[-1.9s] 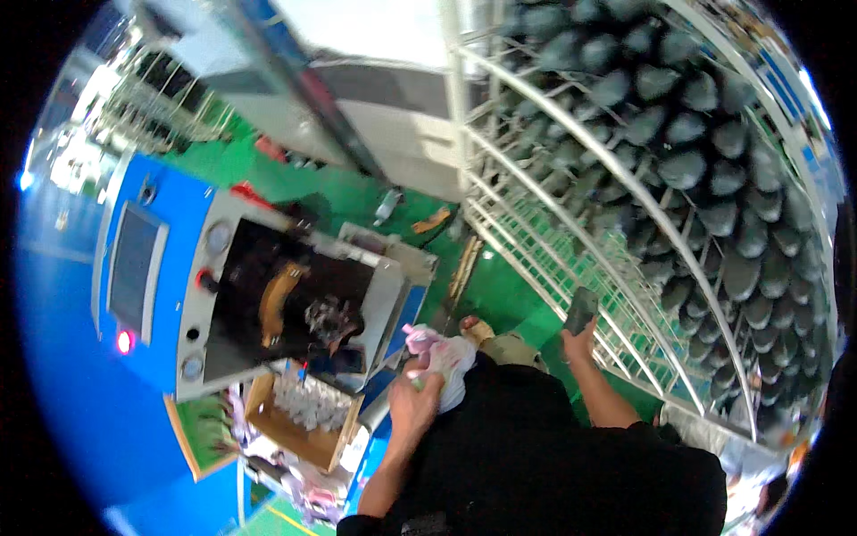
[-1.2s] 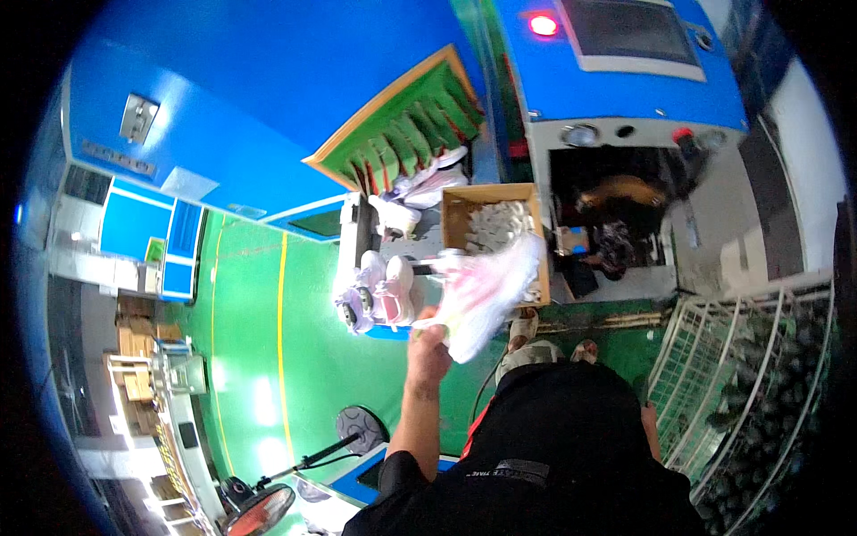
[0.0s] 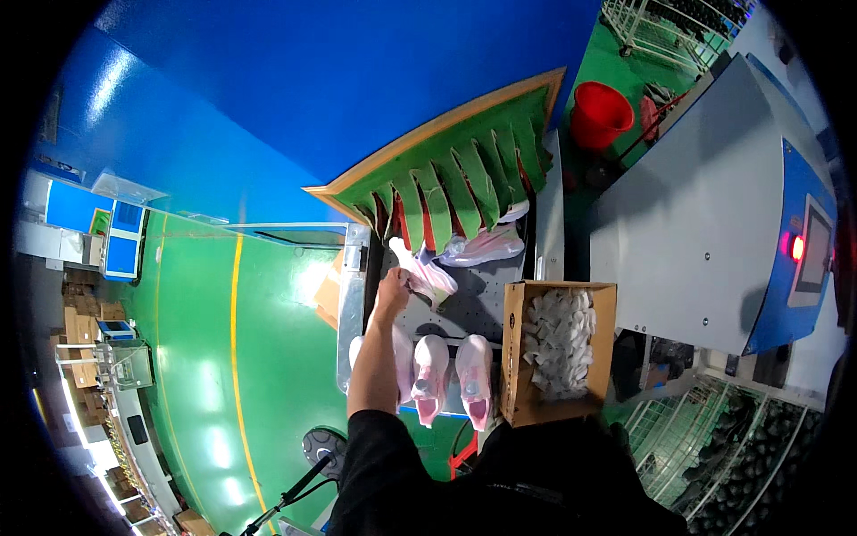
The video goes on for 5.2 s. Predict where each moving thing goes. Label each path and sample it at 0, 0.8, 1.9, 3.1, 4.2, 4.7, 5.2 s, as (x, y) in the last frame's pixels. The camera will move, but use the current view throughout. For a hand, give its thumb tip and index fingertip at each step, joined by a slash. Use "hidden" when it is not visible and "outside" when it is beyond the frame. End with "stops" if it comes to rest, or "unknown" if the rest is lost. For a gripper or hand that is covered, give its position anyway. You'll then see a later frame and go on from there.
pink and white sneaker: (424, 273) (593, 461) (624, 461) (660, 454) (697, 358) (675, 442) (530, 455)
dark green shoe last: hidden (561, 444) hidden hidden hidden (691, 380) (688, 392)
left hand: (406, 278)/(405, 270) (505, 441)/(512, 424) (586, 462)/(574, 459) (647, 429)/(639, 422) (615, 401)/(611, 404) (671, 415)/(670, 438) (485, 465)/(493, 443)
right hand: (554, 398)/(560, 388) (606, 454)/(616, 442) (674, 419)/(682, 416) (664, 450)/(674, 412) (685, 359)/(709, 330) (664, 450)/(686, 425) (686, 393)/(683, 375)

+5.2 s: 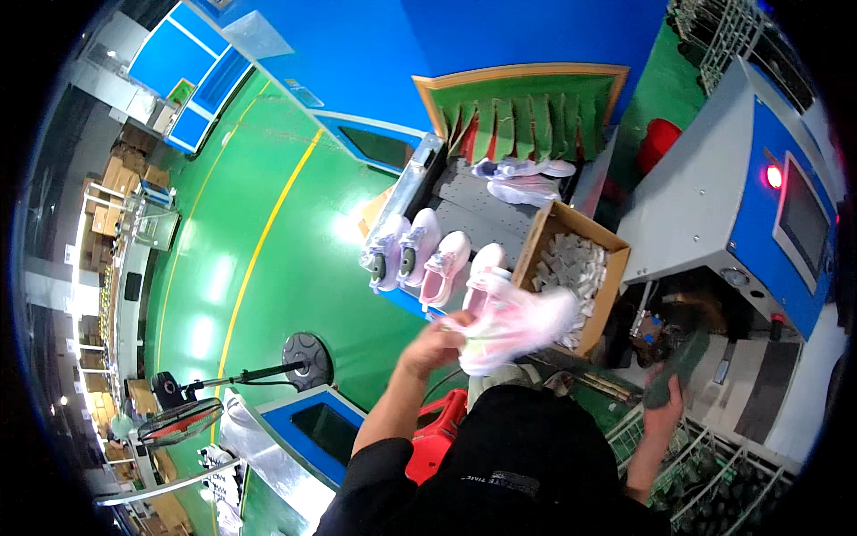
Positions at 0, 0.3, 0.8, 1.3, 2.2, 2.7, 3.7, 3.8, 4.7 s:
pink and white sneaker: (445, 268) (445, 268) (380, 353) (268, 511) hidden hidden hidden hidden hidden
pink and white sneaker: (516, 326) (465, 287) (420, 347) (276, 497) hidden hidden hidden hidden hidden
lavender and white sneaker: (524, 190) (524, 190) (524, 190) (524, 190) (524, 190) (524, 190) (524, 190) (524, 190) (588, 289)
dark green shoe last: (676, 368) (629, 407) (615, 398) (617, 440) (615, 495) (629, 532) hidden hidden hidden
left hand: (466, 342)/(481, 329) (442, 326)/(441, 315) (410, 383)/(404, 371) (293, 507)/(291, 508) (468, 337)/(462, 328) (490, 374)/(482, 361) (488, 251)/(484, 238) (492, 221)/(490, 205) (568, 304)/(565, 303)
right hand: (674, 375)/(673, 362) (635, 422)/(641, 395) (624, 416)/(627, 388) (621, 414)/(624, 389) (594, 493)/(602, 501) (614, 525)/(611, 527) (737, 267)/(754, 241) (734, 272)/(753, 244) (579, 310)/(609, 289)

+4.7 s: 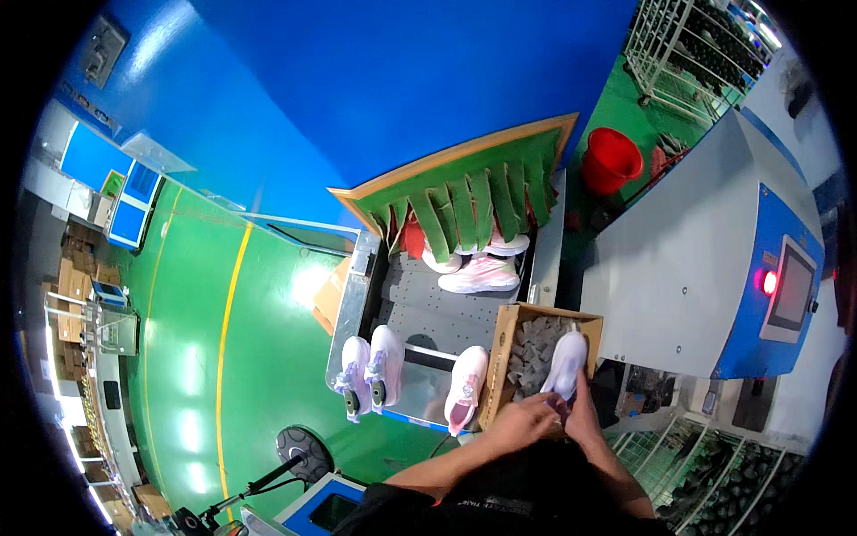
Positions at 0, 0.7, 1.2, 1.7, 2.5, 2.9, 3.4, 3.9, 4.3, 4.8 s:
lavender and white sneaker: (565, 367) (552, 386) stops
pink and white sneaker: (479, 276) (479, 280) (609, 423) (690, 475) (699, 429) (682, 395) (685, 407) (630, 501) (595, 476) (593, 485)
dark green shoe last: hidden hidden (571, 357) (650, 436) hidden hidden hidden (658, 420) (664, 419) (663, 412)
left hand: (550, 412)/(546, 409) (470, 301)/(453, 295) (571, 453)/(565, 432) (634, 485)/(638, 472) (625, 439)/(613, 433) (597, 418)/(586, 415) (594, 415)/(587, 411) (608, 451)/(603, 466) (585, 454)/(575, 447) (592, 479)/(587, 463)
right hand: (560, 397)/(586, 367) (567, 397)/(574, 378) (604, 413)/(610, 359) (666, 468)/(662, 424) (677, 429)/(703, 397) (657, 403)/(683, 369) (657, 410)/(684, 388) (625, 486)/(651, 457) (654, 443)/(659, 419) (654, 427)/(661, 390)

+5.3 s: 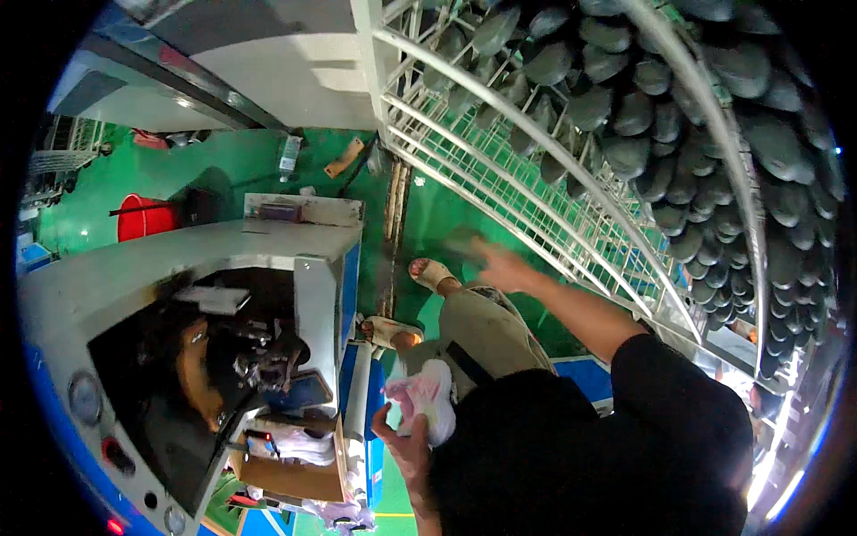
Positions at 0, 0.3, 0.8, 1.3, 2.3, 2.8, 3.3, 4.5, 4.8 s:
pink and white sneaker: (426, 401) (442, 395) (426, 412) (324, 515) (334, 503) stops
pink and white sneaker: (260, 481) (260, 481) (260, 481) (260, 481) (260, 481) (266, 466) (264, 520) (313, 423) (252, 380)
dark green shoe last: (466, 245) (542, 142) hidden hidden hidden hidden hidden hidden hidden
left hand: (421, 419)/(388, 407) (445, 411)/(437, 404) (437, 451)/(430, 440) (352, 517)/(340, 511) (360, 467)/(363, 467) (256, 467)/(270, 472) (288, 523)/(281, 523) (304, 439)/(307, 424) (313, 430)/(318, 420)
right hand: (482, 275)/(471, 240) (537, 194)/(538, 174) (497, 234)/(494, 222) (465, 281)/(460, 271) (394, 305)/(384, 289) (419, 305)/(413, 290) (326, 438)/(305, 415) (317, 430)/(273, 368) (266, 383)/(210, 358)

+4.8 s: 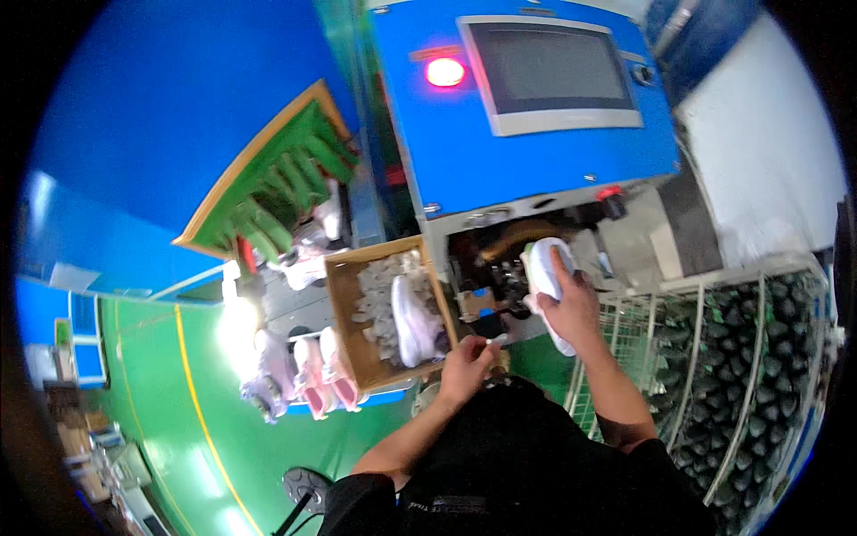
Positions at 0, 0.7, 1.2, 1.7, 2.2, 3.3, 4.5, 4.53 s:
pink and white sneaker: (550, 289) (555, 273) (510, 406) (479, 381) (543, 411) (374, 308) stops
pink and white sneaker: (307, 268) (307, 268) (307, 268) (307, 268) (307, 268) (307, 268) (349, 338) (376, 343)
dark green shoe last: hidden hidden (536, 305) (551, 361) (647, 440) hidden hidden hidden
dark green shoe last: hidden hidden hidden hidden hidden hidden (319, 319) (342, 320)
left hand: (497, 345)/(490, 344) (447, 325)/(447, 325) (497, 357)/(509, 370) (464, 353)/(469, 360) (534, 405)/(522, 403) (346, 320)/(352, 331) (351, 368)/(353, 346) (384, 377)/(387, 357)
right hand: (548, 300)/(557, 253) (540, 288)/(557, 249) (520, 390)/(538, 348) (540, 390)/(558, 357) (628, 439)/(632, 444) (485, 276)/(485, 244) (427, 324)/(418, 285) (443, 323)/(422, 297)

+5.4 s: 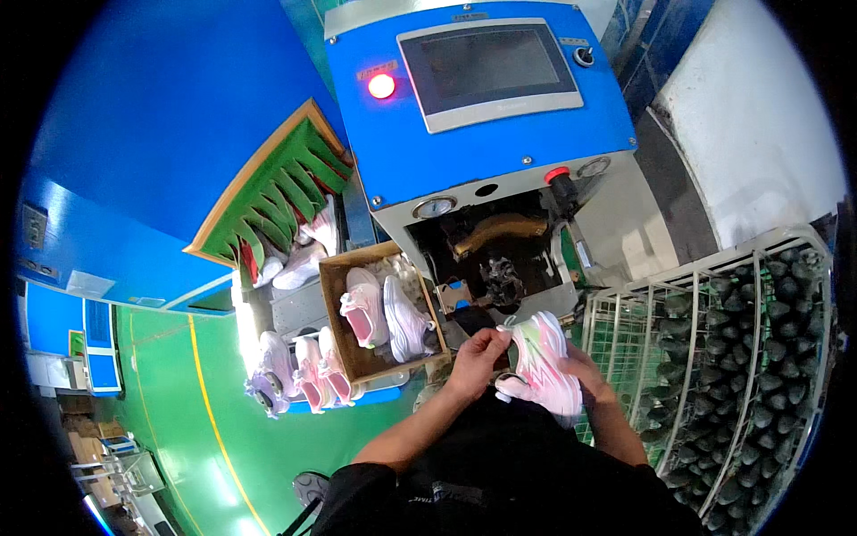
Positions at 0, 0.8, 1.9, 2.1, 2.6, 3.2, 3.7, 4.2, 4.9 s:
pink and white sneaker: (364, 306) (364, 306) (364, 306) (364, 306) (364, 306) (364, 306) (364, 306) (364, 306) (369, 420)
pink and white sneaker: (544, 364) (507, 273) (489, 392) (451, 373) (536, 406) (577, 407) (433, 417) (354, 433) (341, 443)
dark green shoe last: hidden hidden (524, 302) (514, 301) (579, 402) (639, 455) hidden hidden hidden
left hand: (504, 335)/(507, 339) (486, 325)/(489, 330) (495, 365)/(499, 377) (467, 378)/(458, 368) (508, 403)/(507, 379) (550, 421)/(545, 409) (424, 400)/(419, 381) (363, 430)/(368, 411) (387, 430)/(384, 417)
right hand: (559, 366)/(548, 330) (501, 275)/(534, 231) (529, 342)/(540, 318) (514, 320)/(524, 296) (571, 412)/(585, 411) (628, 464)/(631, 463) (621, 426)/(624, 426) (406, 355)/(396, 333) (393, 427)/(387, 414)

